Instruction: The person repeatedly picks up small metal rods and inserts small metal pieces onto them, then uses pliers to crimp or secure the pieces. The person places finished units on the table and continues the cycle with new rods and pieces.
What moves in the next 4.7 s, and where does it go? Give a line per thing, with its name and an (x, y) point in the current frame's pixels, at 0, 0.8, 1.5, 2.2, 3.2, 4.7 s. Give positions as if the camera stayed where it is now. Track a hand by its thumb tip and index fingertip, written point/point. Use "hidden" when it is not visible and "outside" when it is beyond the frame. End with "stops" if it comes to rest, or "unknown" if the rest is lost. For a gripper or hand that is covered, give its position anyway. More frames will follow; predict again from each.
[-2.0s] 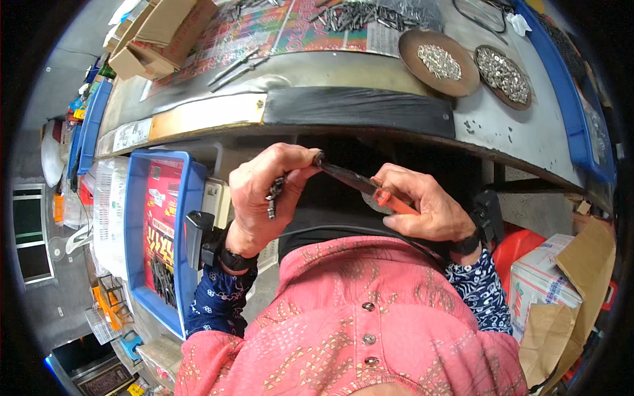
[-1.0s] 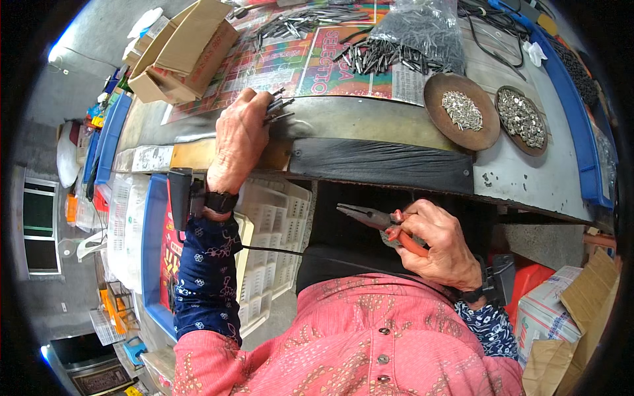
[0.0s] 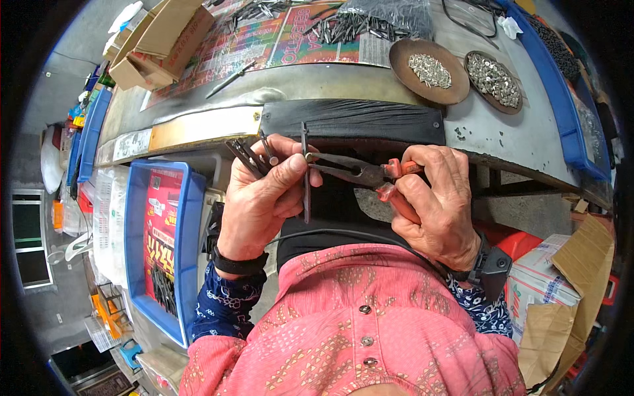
orange-handled pliers: (374, 177) (378, 186) (376, 180) (360, 178) (406, 165) (399, 197)
bundle of dark metal rods: (252, 156) (263, 169) (255, 150) (246, 73) (270, 121) (301, 232)
dark metal rod: (306, 173) (319, 187) hidden hidden hidden hidden
dark metal rod: (230, 79) (230, 79) (230, 79) hidden (336, 150) hidden
left hand: (295, 158)/(301, 152) (316, 170)/(315, 167) (267, 129)/(269, 119) (232, 80)/(233, 69) (329, 128)/(334, 120) (331, 196)/(341, 164)
right hand: (402, 198)/(404, 183) (398, 206)/(392, 190) (396, 219)/(392, 196) (383, 206)/(379, 188) (425, 191)/(431, 176) (416, 234)/(406, 215)

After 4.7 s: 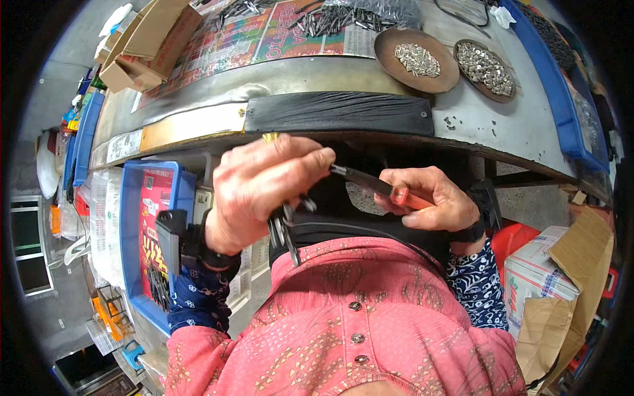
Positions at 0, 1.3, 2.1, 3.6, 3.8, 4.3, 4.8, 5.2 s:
orange-handled pliers: (386, 190) (333, 178) (336, 187) (531, 117) (535, 123) (531, 115) (532, 104) (529, 93)
bundle of dark metal rods: (284, 228) (136, 266) (154, 270) hidden hidden hidden hidden hidden
left hand: (314, 190)/(323, 157) (142, 256)/(141, 268) (159, 265)/(152, 274) (289, 63)/(291, 59) (288, 26)/(290, 24) (307, 3)/(303, 4) (301, 3)/(293, 7) (305, 13)/(307, 13)
right hand: (405, 227)/(395, 208) (370, 209)/(355, 186) (367, 213)/(355, 191) (525, 139)/(535, 132) (529, 138)/(537, 135) (529, 126)/(539, 127) (523, 115)/(537, 117) (521, 109)/(535, 101)

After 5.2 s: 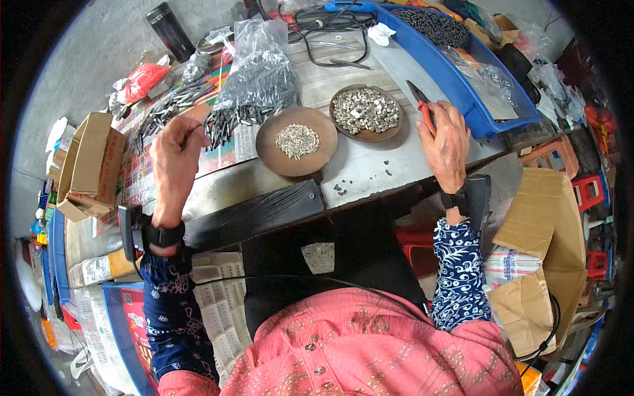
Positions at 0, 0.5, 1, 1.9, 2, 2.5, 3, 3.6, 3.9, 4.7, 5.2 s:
dark metal rod: (201, 127) (237, 184) (249, 204) (267, 222) (267, 224) (280, 233) (286, 240) (288, 253) (306, 253) (307, 250) (307, 244)
small silver pin: hidden hidden hidden (315, 155) (316, 156) (309, 185) (303, 219) (302, 243) (304, 238) (307, 234) (309, 234)
left hand: (197, 130)/(199, 129) (232, 194)/(238, 186) (247, 217)/(250, 208) (263, 228)/(268, 220) (264, 229)/(270, 221) (275, 236)/(284, 229) (281, 243)/(286, 233) (289, 257)/(298, 249) (307, 261)/(312, 252) (314, 264)/(309, 248) (319, 261)/(307, 246)
right hand: (420, 123)/(431, 107) (341, 163)/(348, 136) (318, 176)/(315, 144) (325, 170)/(322, 161) (325, 168)/(322, 160) (316, 189)/(318, 182) (308, 220)/(309, 211) (310, 239)/(309, 231) (308, 239)/(311, 233) (312, 232)/(317, 227) (313, 234)/(316, 226)

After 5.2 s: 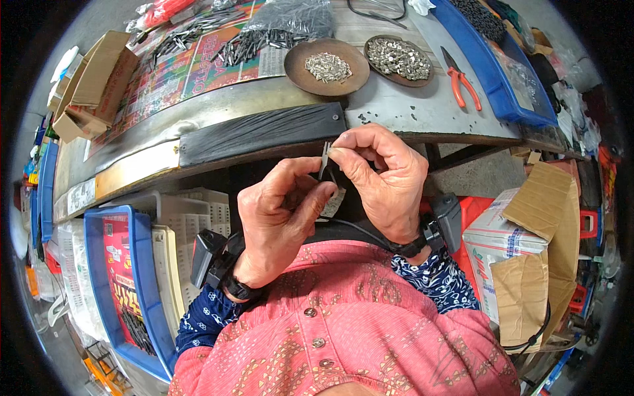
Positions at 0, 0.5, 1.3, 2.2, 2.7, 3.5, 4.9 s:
dark metal rod: (323, 165) (323, 165) (320, 167) (329, 153) (318, 150) (323, 145) (321, 167)
small silver cap: hidden hidden hidden hidden hidden (364, 116) (325, 162)
left hand: (332, 187)/(322, 167) (327, 188)/(318, 168) (326, 186)/(320, 169) (327, 161)/(325, 153) (311, 159)/(313, 144) (314, 152)/(319, 142) (309, 170)/(314, 166)
right hand: (334, 151)/(338, 143) (334, 150)/(337, 147) (331, 153)/(336, 150) (343, 146)/(344, 140) (404, 93)/(414, 76) (375, 120)/(373, 113) (330, 169)/(350, 144)

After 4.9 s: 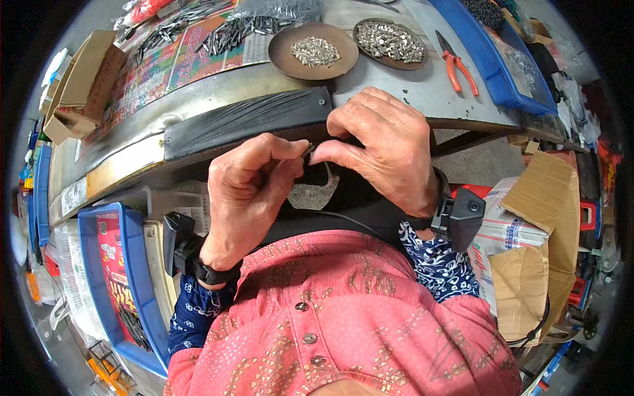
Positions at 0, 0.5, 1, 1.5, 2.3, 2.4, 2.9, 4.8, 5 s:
dark metal rod: (307, 154) (301, 146) (296, 139) (298, 145) (302, 155) (304, 155) (298, 148) (298, 141) (298, 140)
small silver cap: (311, 149) (308, 147) (304, 145) (300, 143) (301, 145) (301, 145) (301, 147) (301, 137) (301, 137)
left hand: (295, 159)/(299, 154) (285, 154)/(292, 150) (286, 149)/(293, 140) (289, 150)/(294, 137) (291, 157)/(296, 151) (290, 157)/(295, 152) (288, 159)/(293, 142) (289, 154)/(292, 142) (290, 154)/(291, 144)
right hand: (316, 156)/(337, 129) (316, 149)/(318, 128) (313, 150)/(313, 136) (312, 149)/(310, 134) (316, 158)/(331, 135) (316, 157)/(329, 134) (313, 154)/(313, 140) (300, 146)/(310, 134) (301, 141)/(308, 137)

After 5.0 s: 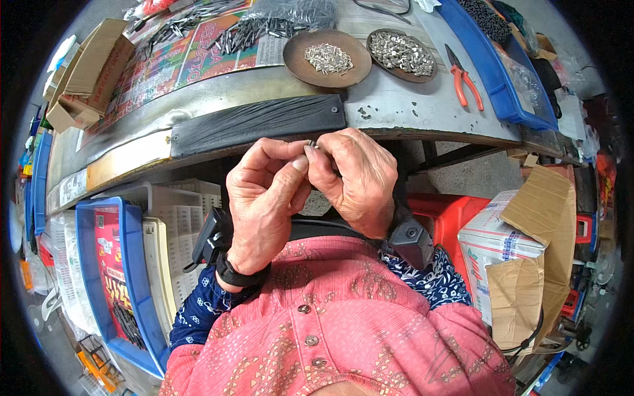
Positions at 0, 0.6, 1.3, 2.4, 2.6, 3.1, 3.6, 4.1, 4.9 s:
orange-handled pliers: (460, 74) (460, 74) (460, 74) (446, 66) (444, 61) stops
dark metal rod: (310, 147) (311, 147) (311, 154) (322, 168) (326, 166) stops
small silver cap: (313, 144) (313, 145) (314, 154) (325, 167) stops
left hand: (302, 160)/(303, 150) (304, 162)/(306, 148) (299, 164)/(301, 149) (314, 173)/(318, 166) (318, 171)/(322, 164) stops
right hand: (312, 147)/(321, 143) (304, 154)/(325, 152) (297, 155)/(313, 121) (444, 98)/(462, 91) (458, 94)/(470, 87) (482, 103)/(482, 99) (479, 92)/(478, 97) (480, 100)/(485, 103) (452, 158)/(456, 151)

